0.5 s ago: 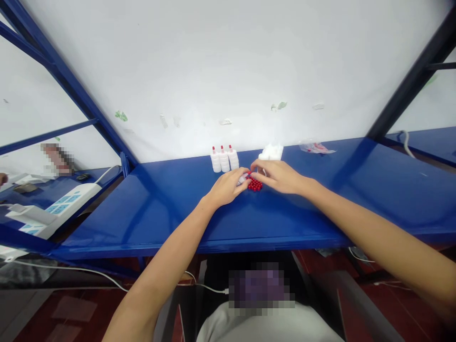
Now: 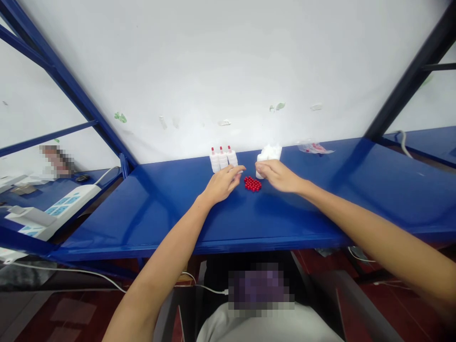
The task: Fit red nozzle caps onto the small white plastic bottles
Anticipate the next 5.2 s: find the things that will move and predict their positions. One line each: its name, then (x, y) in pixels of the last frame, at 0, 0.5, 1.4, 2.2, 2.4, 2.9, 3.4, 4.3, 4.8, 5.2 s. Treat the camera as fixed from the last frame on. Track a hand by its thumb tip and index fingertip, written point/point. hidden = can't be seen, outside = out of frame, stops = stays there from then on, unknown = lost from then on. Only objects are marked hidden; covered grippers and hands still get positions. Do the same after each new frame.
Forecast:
small white plastic bottle: (234, 175) (231, 175) (271, 166) hidden hidden hidden hidden hidden hidden hidden
small white plastic bottle: hidden hidden (230, 176) (241, 180) (242, 179) (233, 175) (237, 180) (270, 165) hidden hidden
small white plastic bottle: hidden hidden hidden hidden hidden hidden hidden (235, 177) (243, 182) (236, 178)
red nozzle cap: hidden hidden (234, 170) (247, 175) (250, 176) (257, 179) (263, 181) hidden hidden hidden
red nozzle cap: hidden hidden hidden hidden hidden hidden hidden (240, 171) (248, 178) (255, 180)
left hand: (240, 177)/(245, 171) (238, 175)/(238, 172) (239, 174)/(237, 176) (252, 183)/(250, 182) (252, 181)/(250, 181) (240, 175)/(240, 173) (244, 179)/(242, 181) (242, 175)/(244, 175) (251, 184)/(248, 183) (243, 176)/(241, 177)
right hand: (257, 167)/(266, 176) (266, 186)/(273, 187) (268, 157)/(269, 162) (250, 178)/(251, 180) (250, 176)/(253, 181) (263, 173)/(273, 180) (268, 187)/(269, 189) (264, 159)/(266, 163) (249, 177)/(255, 183) (262, 177)/(268, 181)

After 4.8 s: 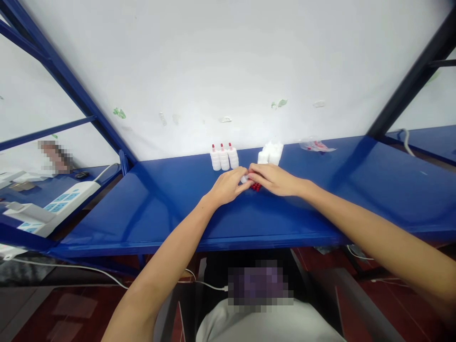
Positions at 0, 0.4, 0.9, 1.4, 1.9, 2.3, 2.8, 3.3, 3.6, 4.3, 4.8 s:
small white plastic bottle: (244, 180) (237, 175) (238, 176) (240, 177) (248, 177) (272, 161) (271, 162) hidden hidden hidden hidden
small white plastic bottle: hidden hidden hidden hidden hidden hidden (214, 161) (239, 175) (241, 178) (229, 170) (232, 172)
red nozzle cap: (249, 176) (255, 177) (263, 179) (260, 179) hidden hidden hidden hidden hidden hidden hidden
red nozzle cap: hidden hidden hidden hidden hidden hidden (212, 149) (247, 169) (252, 172) (264, 179) hidden
left hand: (252, 182)/(248, 180) (244, 174)/(242, 175) (245, 179)/(242, 176) (249, 181)/(244, 178) (257, 184)/(253, 176) (212, 153)/(211, 151) (215, 157)/(213, 153) (241, 174)/(242, 170) (245, 178)/(249, 172) (240, 169)/(235, 173) (243, 172)/(234, 180)
right hand: (249, 175)/(255, 181) (263, 175)/(269, 179) (268, 182)/(264, 184) (266, 182)/(262, 182) (256, 173)/(257, 180) (268, 147)/(271, 155) (265, 150)/(268, 159) (249, 172)/(254, 175) (255, 165)/(265, 175) (269, 181)/(266, 182) (264, 180)/(261, 182)

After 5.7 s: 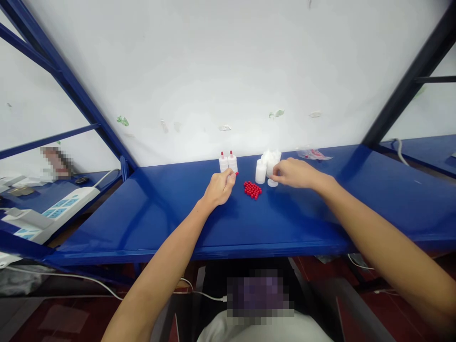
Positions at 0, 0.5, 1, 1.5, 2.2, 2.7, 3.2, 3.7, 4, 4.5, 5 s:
small white plastic bottle: (229, 179) (243, 185) (244, 188) (232, 179) (243, 185) (270, 176) (271, 176) hidden hidden hidden hidden
small white plastic bottle: hidden hidden hidden hidden hidden (230, 182) (238, 182) (238, 182) (234, 180) (235, 183) (243, 186)
red nozzle cap: (236, 174) (249, 181) (256, 186) (263, 191) hidden hidden hidden hidden hidden hidden hidden
red nozzle cap: hidden hidden hidden hidden hidden (236, 178) (245, 177) (252, 184) (256, 187) (263, 193) hidden
left hand: (234, 174)/(234, 183) (248, 187)/(248, 182) (247, 188)/(247, 186) (237, 181)/(239, 175) (248, 190)/(250, 175) (232, 181)/(233, 189) (244, 184)/(246, 180) (241, 184)/(248, 179) (239, 182)/(242, 176) (240, 184)/(242, 180) (246, 192)/(249, 184)
right hand: (274, 178)/(280, 182) (252, 184)/(253, 185) (252, 180)/(261, 188) (268, 197)/(273, 199) (250, 186)/(251, 188) (276, 165)/(279, 171) (266, 165)/(275, 174) (253, 177)/(262, 186) (264, 186)/(271, 189) (268, 196)/(270, 198) (258, 191)/(261, 190)

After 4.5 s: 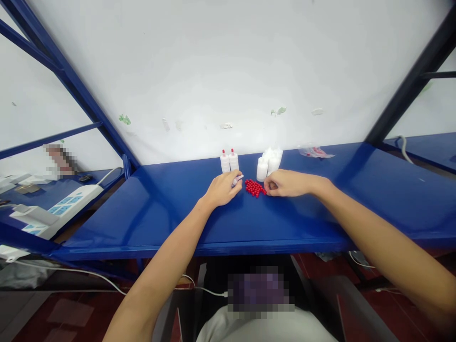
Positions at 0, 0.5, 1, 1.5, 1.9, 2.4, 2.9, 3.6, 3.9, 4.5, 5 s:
small white plastic bottle: (236, 181) (244, 184) (273, 172) (272, 172) hidden hidden hidden hidden hidden hidden hidden
small white plastic bottle: hidden hidden (236, 179) (240, 180) (244, 186) (237, 180) (238, 182) (242, 184) (245, 186) (263, 166) (276, 172)
red nozzle cap: hidden hidden (241, 173) (245, 174) (251, 179) (258, 186) (265, 192) hidden hidden hidden hidden
left hand: (241, 182)/(243, 178) (247, 190)/(250, 181) (243, 178)/(245, 175) (251, 184)/(250, 174) (254, 189)/(250, 188) (242, 181)/(244, 177) (244, 184)/(243, 183) (248, 186)/(246, 183) (252, 190)/(250, 183) (243, 178)/(244, 179) (241, 176)/(242, 177)
right hand: (269, 194)/(271, 196) (260, 188)/(263, 188) (278, 162)/(282, 170) (272, 162)/(277, 166) (250, 183)/(252, 186) (259, 180)/(273, 187) (262, 198)/(275, 197) (263, 195)/(271, 196) (254, 188)/(258, 191) (268, 162)/(265, 165) (276, 157)/(275, 159)

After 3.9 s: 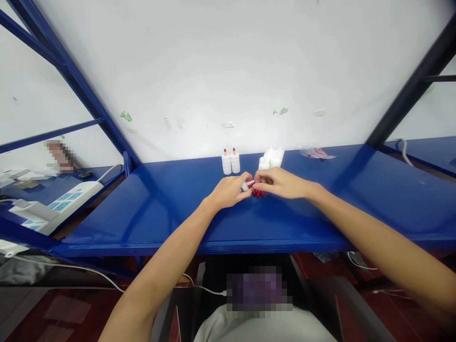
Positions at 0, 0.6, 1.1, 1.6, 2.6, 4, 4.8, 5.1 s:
small white plastic bottle: (246, 185) (264, 166) (277, 172) (276, 172) hidden hidden hidden hidden
small white plastic bottle: hidden hidden (234, 177) (235, 177) (239, 177) (261, 173) (273, 171) (273, 171)
left hand: (253, 189)/(250, 183) (244, 178)/(245, 178) (242, 175)/(243, 176) (240, 177)/(241, 176) (245, 179)/(247, 174) (243, 175)/(239, 160) (230, 164)/(217, 149) (224, 166)/(221, 158)
right hand: (255, 187)/(259, 190) (269, 162)/(267, 165) (277, 157)/(276, 159) (280, 160)/(280, 161) (257, 176)/(266, 184) (266, 168)/(272, 177) (281, 159)/(283, 167) (279, 160)/(282, 168)

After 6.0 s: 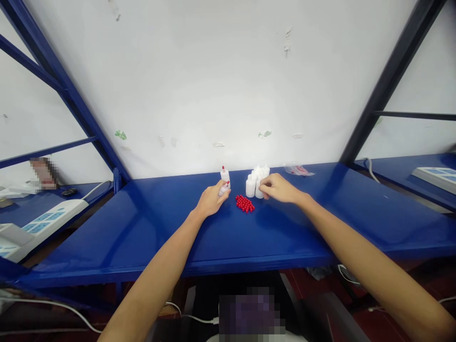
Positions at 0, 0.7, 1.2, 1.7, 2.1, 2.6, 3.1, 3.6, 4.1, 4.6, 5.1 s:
small white plastic bottle: (224, 191) (222, 190) (227, 195) (234, 198) (228, 195) (229, 196) (242, 191) (249, 191) stops
red nozzle cap: (228, 185) (226, 185) (233, 188) (240, 194) (246, 196) (252, 199) hidden hidden hidden hidden hidden
red nozzle cap: hidden hidden hidden hidden hidden hidden hidden (229, 190) (240, 193) (247, 197) (254, 200)
left hand: (229, 191)/(228, 187) (228, 191)/(227, 189) (233, 198)/(234, 193) (240, 202)/(241, 197) (233, 198)/(235, 190) (235, 200)/(234, 194) (238, 199)/(235, 194) (229, 194)/(231, 194) (235, 201)/(239, 198) (230, 196)/(232, 190) (232, 197)/(234, 190)
right hand: (262, 188)/(266, 197) (257, 195)/(245, 191) (253, 193)/(247, 193) (240, 195)/(247, 201) (254, 195)/(259, 200) (255, 203)/(257, 206) (247, 190)/(250, 196) (252, 186)/(254, 192) (241, 191)/(245, 199) (255, 198)/(261, 200) (256, 202)/(258, 206)

